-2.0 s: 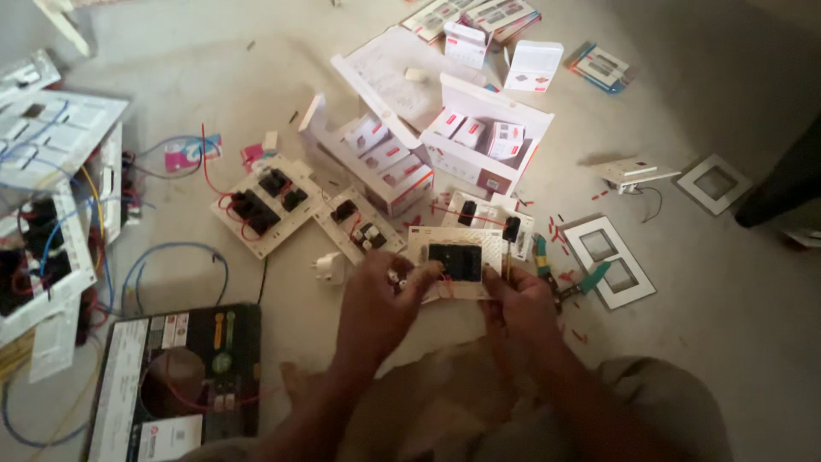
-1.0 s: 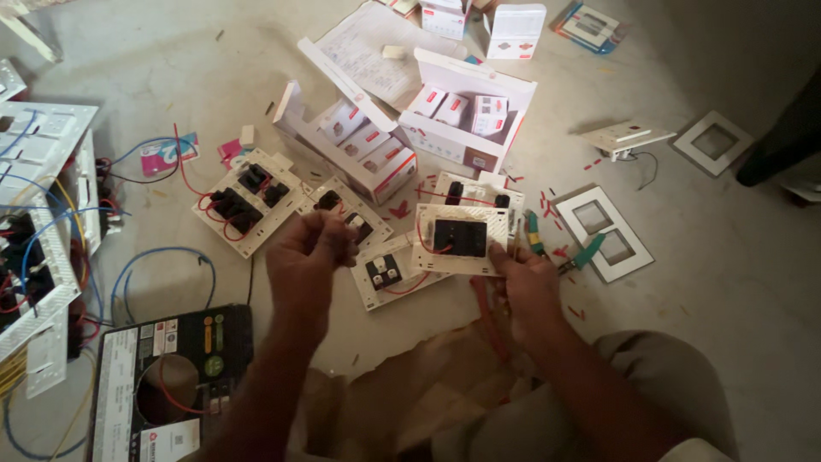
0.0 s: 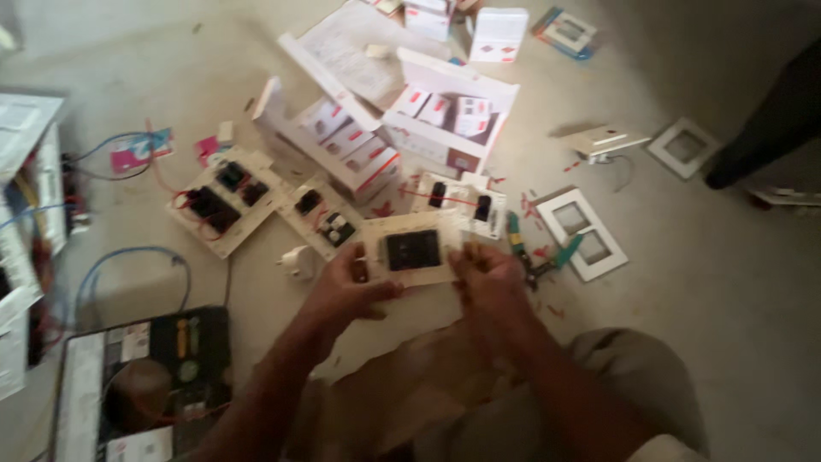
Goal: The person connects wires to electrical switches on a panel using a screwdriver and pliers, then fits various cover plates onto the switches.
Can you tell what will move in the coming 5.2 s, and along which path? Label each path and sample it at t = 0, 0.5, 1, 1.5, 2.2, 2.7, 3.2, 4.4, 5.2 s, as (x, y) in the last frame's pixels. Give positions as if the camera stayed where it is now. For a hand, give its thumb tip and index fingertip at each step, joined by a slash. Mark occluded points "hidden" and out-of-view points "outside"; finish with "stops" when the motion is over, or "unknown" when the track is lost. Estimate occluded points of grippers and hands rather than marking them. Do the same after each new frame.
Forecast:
small white switch plate with black modules: (412, 250) (405, 260) (411, 258) (432, 297) (431, 295) (422, 305) (422, 305) (431, 302) (453, 261)
small white socket plate with black wire: (603, 141) (603, 141) (603, 141) (597, 136) (510, 147) (375, 243) (378, 254) (395, 240) (369, 196)
thin yellow screwdriver: (470, 257) (461, 261) (464, 253) (585, 167) (592, 130) (469, 242) (444, 242) (455, 239) (496, 221)
left hand: (397, 279)/(386, 255) (399, 298)/(374, 272) (396, 296)/(373, 270) (386, 283)/(381, 273) (406, 294)/(393, 286) (377, 255)/(382, 246) (367, 262)/(375, 255) (410, 327)/(384, 308) (402, 269)/(390, 298)
right hand: (453, 254)/(451, 260) (435, 275)/(430, 269) (446, 269)/(455, 248) (577, 173)/(594, 148) (561, 131)/(557, 148) (440, 253)/(435, 254) (424, 267)/(435, 238) (442, 253)/(442, 235) (484, 238)/(482, 245)

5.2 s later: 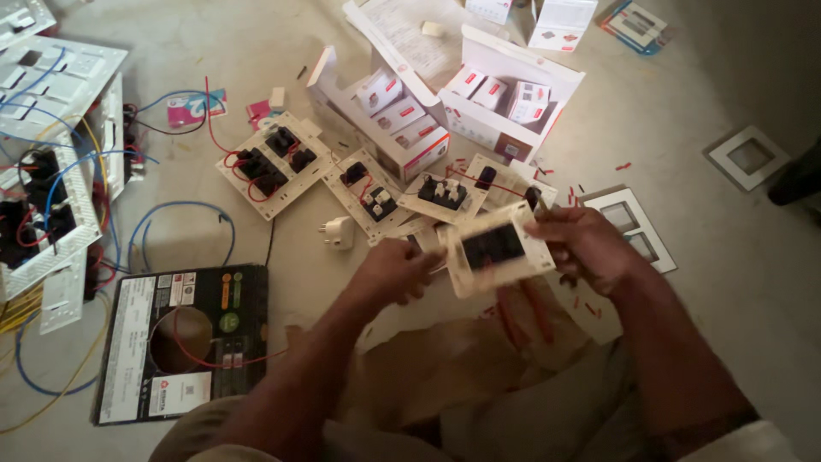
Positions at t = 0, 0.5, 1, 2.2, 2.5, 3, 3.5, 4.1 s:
small white switch plate with black modules: (495, 249) (418, 199) (407, 213) (521, 157) (482, 167) (470, 189) (458, 184) (471, 182)
white plate with two black switches and red wire: (509, 186) (509, 186) (509, 186) (509, 186) (509, 186) (509, 186) (509, 186) (519, 158)
white socket and indicator plate with red wire: (413, 241) (413, 241) (413, 241) (432, 238) (435, 232) (401, 219) (386, 221) (392, 223)
thin yellow screwdriver: (544, 213) (490, 225) (492, 225) (587, 158) (483, 192) (521, 200) (507, 189) hidden
left hand: (443, 253)/(426, 280) (393, 230)/(391, 212) (387, 242)/(364, 241) (427, 282)/(422, 240) (427, 283)/(418, 252) (418, 251)/(405, 180) (421, 251)/(449, 212) (432, 266)/(436, 221)
right hand: (529, 229)/(525, 236) (480, 241)/(471, 222) (477, 239)/(479, 233) (553, 156)/(555, 165) (467, 208)/(476, 199) (492, 211)/(506, 199) (494, 190)/(507, 209) (498, 202)/(501, 185)

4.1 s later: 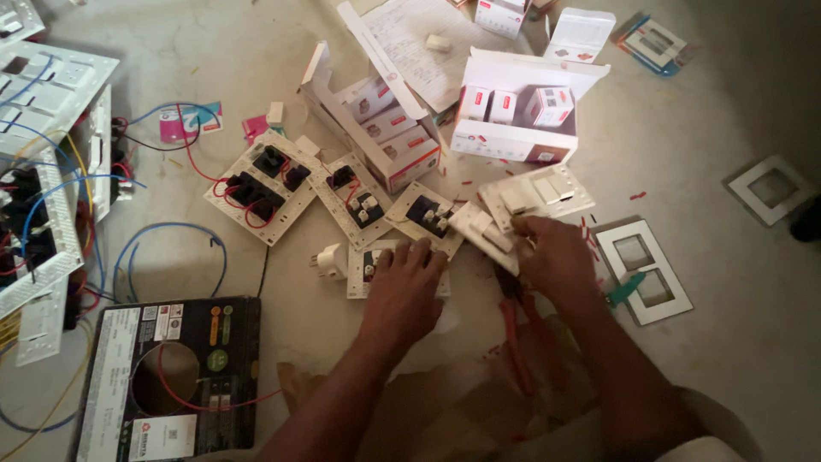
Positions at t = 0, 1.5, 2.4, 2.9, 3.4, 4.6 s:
small white switch plate with black modules: (486, 235) (495, 209) (535, 191) stops
small white socket plate with black wire: (428, 217) (428, 217) (452, 223) (452, 245) (485, 212) (505, 218)
white plate with two black switches and red wire: (536, 195) (560, 172) stops
white socket and switch plate with red wire: (354, 198) (354, 198) (354, 198) (354, 192) (374, 212) (430, 227)
white socket and indicator plate with red wire: (396, 268) (348, 289) stops
thin yellow screwdriver: hidden hidden (511, 222) (504, 247) (531, 228) (489, 220)
left hand: (436, 304)/(443, 256) (450, 267)/(440, 206) (416, 219)/(422, 213) (366, 214)/(345, 181) (334, 182)/(341, 187) (353, 203)/(347, 194)
right hand: (510, 238)/(514, 218) (531, 215)/(534, 213) (487, 239)/(488, 241) (480, 256)/(498, 250) (501, 230)/(528, 224) (476, 232)/(478, 246)

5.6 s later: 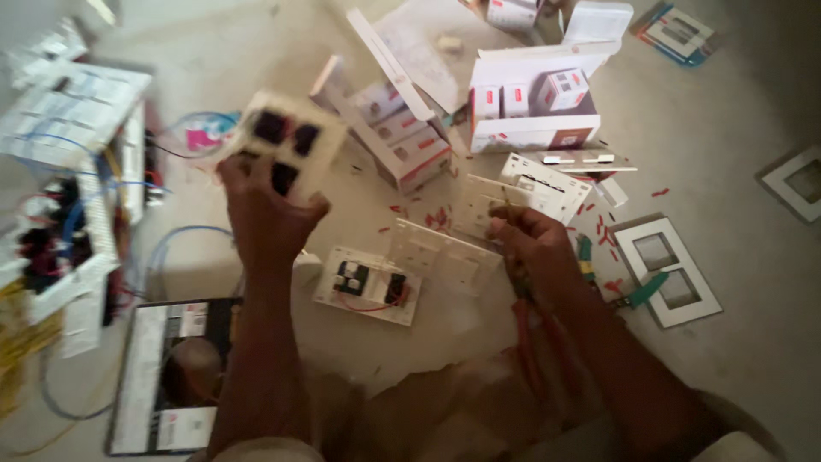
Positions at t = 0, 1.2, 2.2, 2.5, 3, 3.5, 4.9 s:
large white switch panel with looped red wires: (282, 148) (449, 272) (450, 266) (442, 267) (439, 251) (440, 250) (443, 234)
left hand: (319, 198)/(282, 157) (426, 280)/(404, 239) (423, 271)/(402, 221) (422, 259)/(402, 220) (420, 240)/(404, 212) (423, 235)/(412, 210) (423, 237)/(417, 211)
right hand: (495, 224)/(490, 217) (524, 292)/(527, 292) (520, 275)/(515, 283) (498, 276)/(483, 289) (483, 254)/(466, 267) (489, 247)/(475, 255) (496, 221)/(481, 228)

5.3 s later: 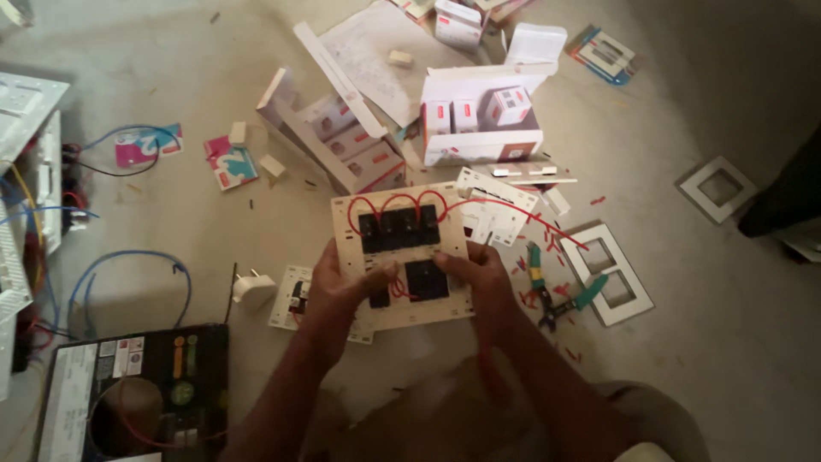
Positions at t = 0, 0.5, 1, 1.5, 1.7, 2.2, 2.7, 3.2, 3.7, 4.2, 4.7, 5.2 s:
large white switch panel with looped red wires: (402, 257) (403, 258) (407, 257) (395, 243) (387, 239) (390, 190) (408, 222) (423, 246) (421, 227) (419, 216) (419, 224) (416, 217)
thin yellow screwdriver: hidden (486, 243) (488, 239) (479, 237) (476, 233) (488, 233) (500, 233) (523, 265) hidden hidden hidden hidden
left hand: (391, 268)/(377, 237) (396, 274)/(380, 240) (397, 271)/(381, 237) (382, 261)/(374, 233) (376, 255)/(364, 227) (380, 221)/(366, 185) (400, 252)/(384, 216) (418, 280)/(394, 236) (413, 253)/(390, 213) (416, 241)/(390, 202) (414, 244)/(391, 220) (411, 240)/(388, 211)
right hand: (444, 259)/(426, 257) (445, 258)/(428, 255) (445, 258)/(429, 253) (444, 255)/(427, 248) (437, 251)/(419, 240) (437, 194)/(421, 187) (456, 234)/(447, 227) (476, 262)/(469, 256) (470, 242)/(460, 240) (469, 227)/(455, 228) stops

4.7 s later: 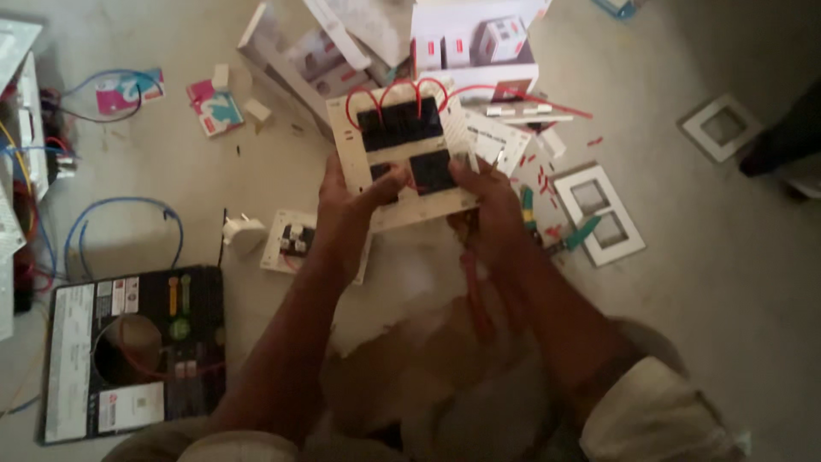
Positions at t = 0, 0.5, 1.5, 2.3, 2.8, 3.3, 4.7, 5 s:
large white switch panel with looped red wires: (404, 155) (400, 147) (405, 140) (398, 155) (398, 156) (400, 170) (392, 176) (410, 164)
left hand: (398, 173)/(376, 151) (394, 167)/(372, 140) (399, 172)/(367, 127) (374, 158)/(338, 109) (396, 160)/(364, 99) (392, 182)/(370, 121) (397, 177)/(344, 126) (343, 118)/(355, 117)
right hand: (455, 161)/(445, 159) (456, 162)/(443, 160) (466, 163)/(451, 160) (464, 175)/(445, 164) (466, 175)/(448, 165) (462, 180)/(443, 171) (443, 202)/(426, 184) (476, 171)/(457, 164)

